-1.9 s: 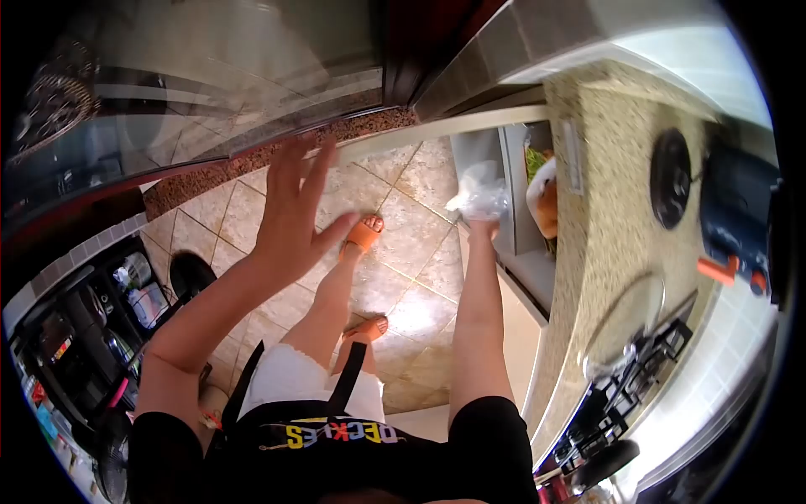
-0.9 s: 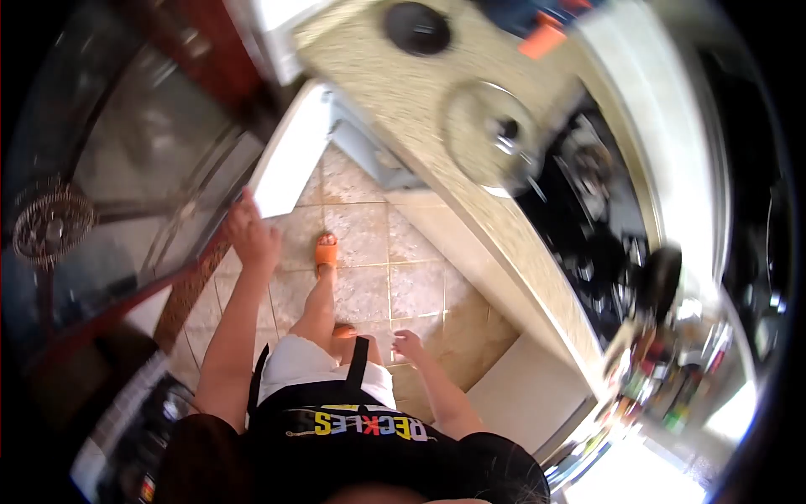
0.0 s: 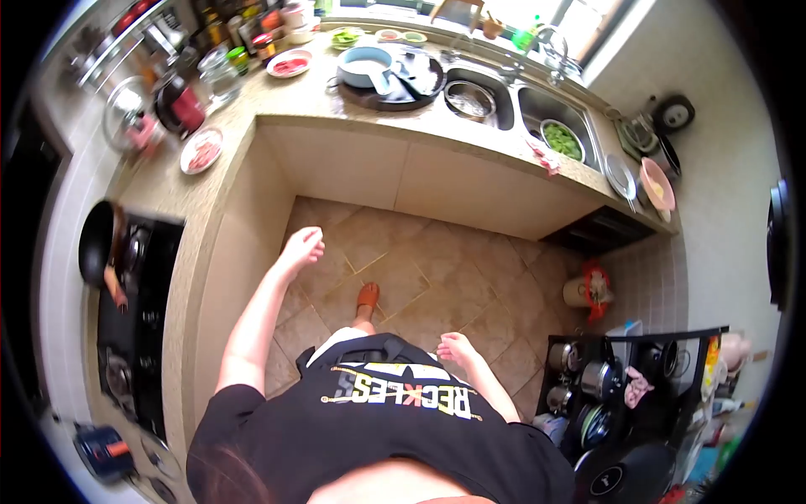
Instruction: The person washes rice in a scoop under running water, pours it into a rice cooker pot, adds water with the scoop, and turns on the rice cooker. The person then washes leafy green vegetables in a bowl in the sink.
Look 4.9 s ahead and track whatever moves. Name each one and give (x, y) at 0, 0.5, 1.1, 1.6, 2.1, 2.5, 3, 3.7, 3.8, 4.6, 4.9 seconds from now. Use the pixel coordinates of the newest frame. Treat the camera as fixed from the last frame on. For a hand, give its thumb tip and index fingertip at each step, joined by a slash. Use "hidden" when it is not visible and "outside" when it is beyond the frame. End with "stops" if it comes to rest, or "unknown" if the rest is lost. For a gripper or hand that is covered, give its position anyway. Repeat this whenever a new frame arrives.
light blue plastic scoop with rice: (365, 68) (372, 59) (384, 62) (504, 65) (560, 91) (562, 94) (587, 104) (584, 131) (585, 132) (567, 114) (555, 107)
pink and white dishcloth: (543, 156) (543, 156) (543, 156) (543, 156) (543, 156) (539, 153) (518, 134) (607, 112) (611, 117) (606, 122) (606, 122)
left hand: (321, 233)/(321, 232) (375, 81)/(376, 97) (374, 87)/(382, 92) (488, 96)/(491, 107) (547, 122)/(547, 126) (553, 144)/(556, 140) (529, 120)/(529, 118) (617, 106)/(622, 104) (619, 111)/(625, 109) (522, 87)/(521, 71) (510, 64)/(510, 56)
right hand: (443, 340)/(442, 338) (464, 318)/(462, 319) (539, 250)/(537, 249) (549, 139)/(544, 139) (544, 110)/(539, 116) (555, 121)/(554, 127) (582, 129)/(581, 134) (578, 156)/(576, 160) (578, 154)/(576, 159) (565, 144)/(565, 147) (555, 137)/(556, 140)

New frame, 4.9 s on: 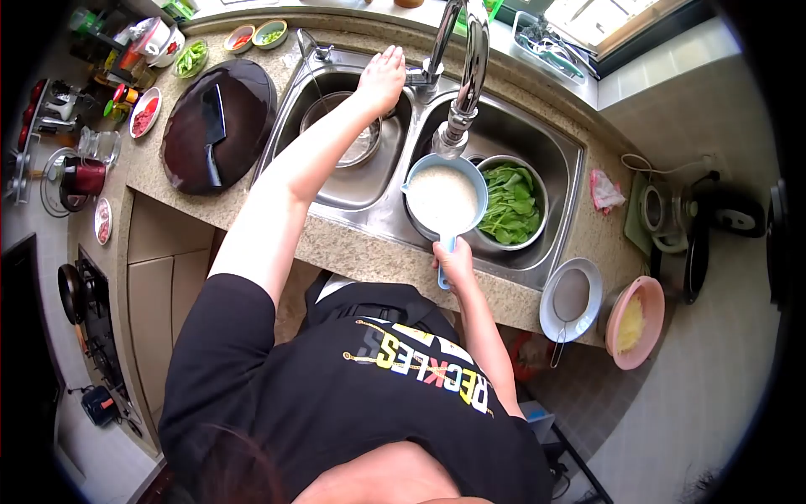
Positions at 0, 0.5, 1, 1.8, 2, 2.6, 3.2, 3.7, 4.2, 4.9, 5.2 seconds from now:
light blue plastic scoop with rice: (445, 194) (446, 183) (458, 181) (455, 179) (459, 181) (460, 180) (459, 183) (461, 203) (473, 217) (489, 214) (491, 211)
left hand: (392, 76)/(401, 54) (406, 96)/(396, 65) (472, 164)/(466, 114) (422, 191)/(425, 169) (427, 192)/(431, 172) (429, 192)/(432, 176) (429, 194)/(431, 178) (429, 214)/(434, 197) (439, 224)/(447, 205) (456, 226)/(462, 208) (460, 223)/(466, 204)
right hand: (436, 244)/(439, 245) (435, 232)/(439, 232) (444, 227)/(450, 226) (479, 198)/(487, 185) (453, 177)/(473, 157) (462, 175)/(471, 152) (465, 192)/(468, 183) (462, 189)/(460, 175) (486, 226)/(486, 207) (483, 250)/(471, 246) (488, 220)/(480, 210)

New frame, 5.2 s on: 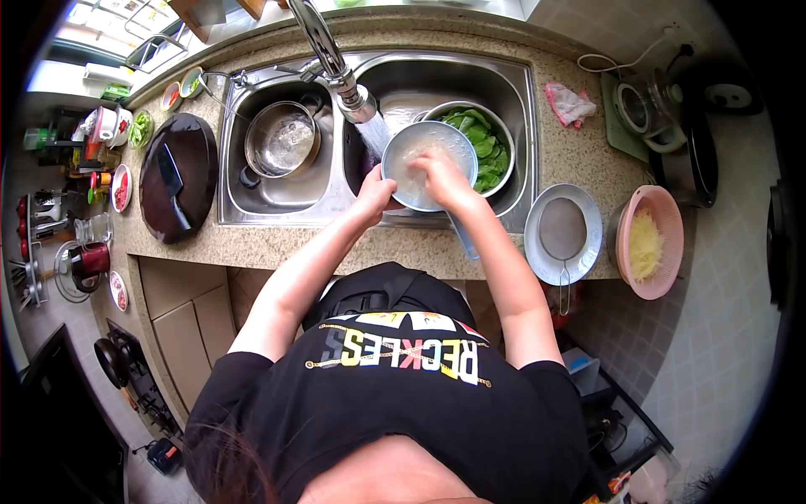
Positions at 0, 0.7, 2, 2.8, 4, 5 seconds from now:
light blue plastic scoop with rice: (429, 165) (436, 167) (383, 144) (410, 170) (445, 157) (437, 160)
left hand: (398, 188)/(402, 167) (403, 186)/(408, 166) (357, 173)/(357, 154) (378, 192)/(381, 172) (411, 179)/(416, 159) (406, 181)/(411, 163)
right hand: (428, 175)/(417, 168) (430, 191)/(425, 190) (391, 153)/(388, 138) (406, 182)/(393, 173) (439, 177)/(428, 171) (457, 163)/(446, 157)

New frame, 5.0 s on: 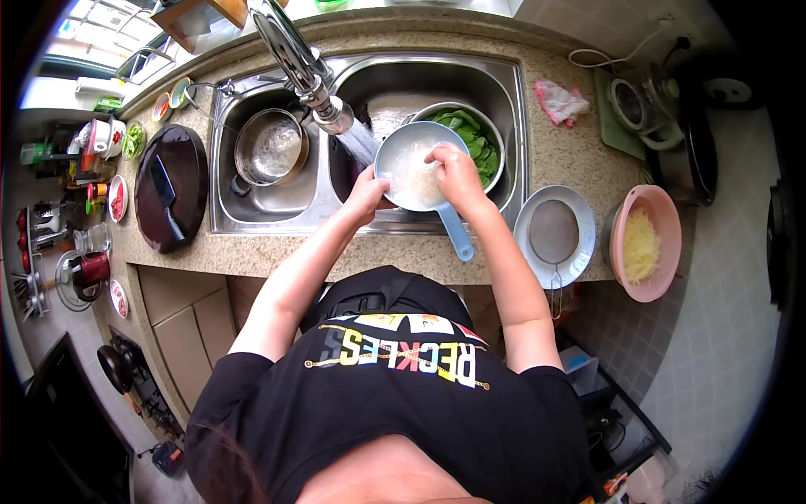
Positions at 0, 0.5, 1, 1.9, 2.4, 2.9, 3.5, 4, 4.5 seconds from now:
light blue plastic scoop with rice: (422, 165) (370, 150) (352, 149) (429, 164) (426, 164) (423, 163) (422, 165) stops
left hand: (390, 188)/(395, 169) (345, 178)/(344, 157) (327, 177)/(326, 160) (391, 180)/(399, 161) (391, 171)/(394, 158) (388, 166)/(390, 159) (393, 163)/(388, 162) stops
right hand: (441, 169)/(429, 163) (379, 153)/(367, 143) (345, 131)/(339, 129) (482, 142)/(469, 140) (470, 139)/(455, 137) (462, 139)/(448, 136) (459, 142)/(444, 141) (458, 147)/(444, 146) (456, 151)/(443, 149)

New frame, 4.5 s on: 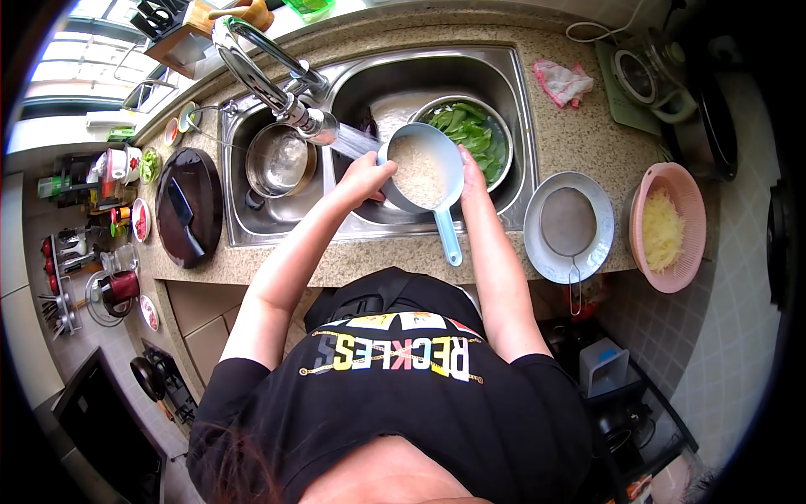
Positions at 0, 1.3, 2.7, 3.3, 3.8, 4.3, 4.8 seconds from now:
light blue plastic scoop with rice: (421, 168) (367, 161) (376, 160) (383, 163) (382, 156) (368, 151) (367, 153)
left hand: (392, 167)/(385, 166) (344, 190)/(344, 170) (347, 188)/(350, 170) (354, 189)/(357, 170) (352, 181)/(355, 166) (341, 179)/(344, 161) (341, 181)/(344, 163)
right hand: (460, 145)/(446, 145) (382, 150)/(392, 131) (386, 160)/(369, 148) (371, 169)/(366, 148) (377, 178)/(377, 170) (352, 141)/(346, 132) (412, 142)/(413, 136)

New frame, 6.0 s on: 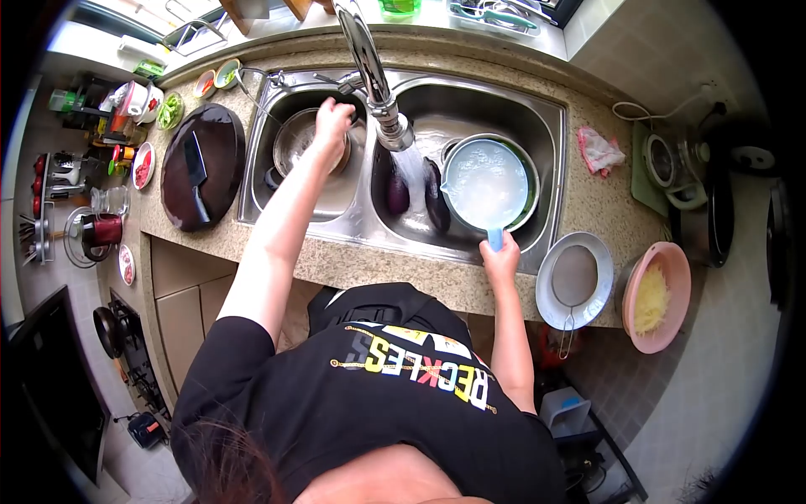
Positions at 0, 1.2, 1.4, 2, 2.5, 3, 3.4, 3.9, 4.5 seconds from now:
light blue plastic scoop with rice: (485, 184) (477, 189) (474, 185) (469, 182) (464, 181) (461, 181) stops
left hand: (351, 107)/(343, 99) (455, 186)/(444, 158) (443, 183)/(443, 154) (439, 178)/(438, 149) (441, 177)/(435, 145) stops
right hand: (486, 241)/(493, 245) (473, 243)/(478, 246) (468, 242)/(472, 245) (460, 239)/(465, 241) (458, 237)/(460, 240) stops

